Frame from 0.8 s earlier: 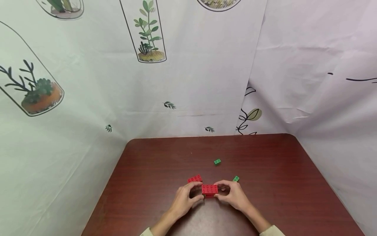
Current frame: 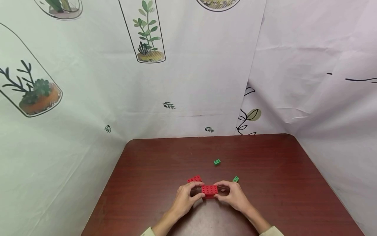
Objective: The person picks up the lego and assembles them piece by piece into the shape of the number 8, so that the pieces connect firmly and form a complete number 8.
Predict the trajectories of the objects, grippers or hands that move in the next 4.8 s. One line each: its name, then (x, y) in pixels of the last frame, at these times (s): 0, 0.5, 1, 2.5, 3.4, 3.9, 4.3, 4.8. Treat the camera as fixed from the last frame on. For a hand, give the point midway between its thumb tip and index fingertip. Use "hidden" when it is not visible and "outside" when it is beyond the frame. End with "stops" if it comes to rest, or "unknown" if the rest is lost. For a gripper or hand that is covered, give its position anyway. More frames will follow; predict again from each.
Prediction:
right hand: (211, 194) (212, 194) (211, 194) (211, 194) (230, 178) (234, 179) stops

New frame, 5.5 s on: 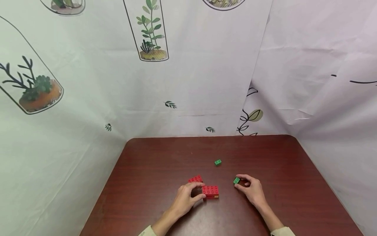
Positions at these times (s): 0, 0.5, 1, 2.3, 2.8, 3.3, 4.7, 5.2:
small green lego brick: (236, 181) (237, 181) (234, 181) (224, 180) (220, 182) (218, 185) (216, 188) (216, 188)
right hand: (235, 183) (235, 183) (232, 182) (222, 182) (217, 185) (215, 187) (213, 191) (214, 191)

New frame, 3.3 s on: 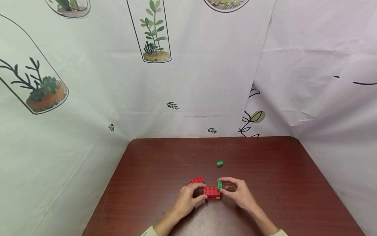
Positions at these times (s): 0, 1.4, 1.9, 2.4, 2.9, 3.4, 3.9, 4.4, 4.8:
left hand: (205, 194) (205, 194) (205, 194) (206, 194) (206, 194) (206, 194) (206, 181) (207, 167) (211, 163)
right hand: (217, 188) (215, 191) (215, 192) (215, 192) (215, 193) (216, 194) (216, 195) stops

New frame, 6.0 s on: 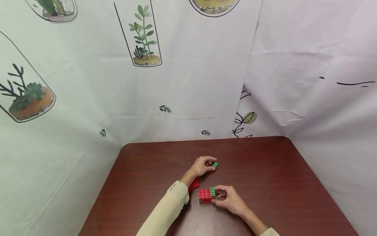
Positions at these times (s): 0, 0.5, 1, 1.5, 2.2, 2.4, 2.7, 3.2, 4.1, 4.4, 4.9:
small green lego brick: (216, 165) (215, 166) (215, 168) (212, 168) (209, 176) (207, 181) (204, 185) (202, 190) (200, 191) stops
left hand: (214, 166) (214, 168) (214, 170) (212, 170) (209, 179) (207, 183) (204, 188) (201, 193) (199, 195) stops

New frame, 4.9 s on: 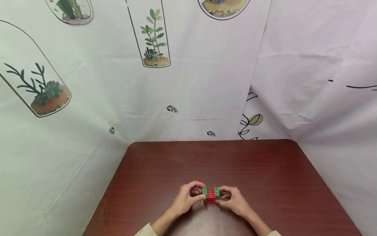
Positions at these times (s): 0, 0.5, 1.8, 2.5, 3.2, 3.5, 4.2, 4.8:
left hand: (203, 195) (204, 195) (203, 196) (191, 186) stops

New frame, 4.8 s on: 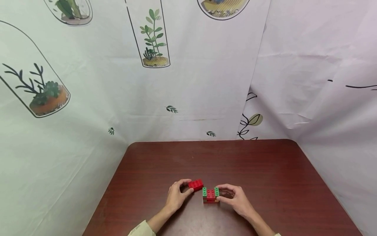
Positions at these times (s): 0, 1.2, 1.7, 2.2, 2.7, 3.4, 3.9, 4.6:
red 2x4 lego brick: (196, 185) (206, 181) (210, 185) (211, 188) stops
left hand: (190, 188) (200, 184) (204, 187) (205, 190) (204, 191) stops

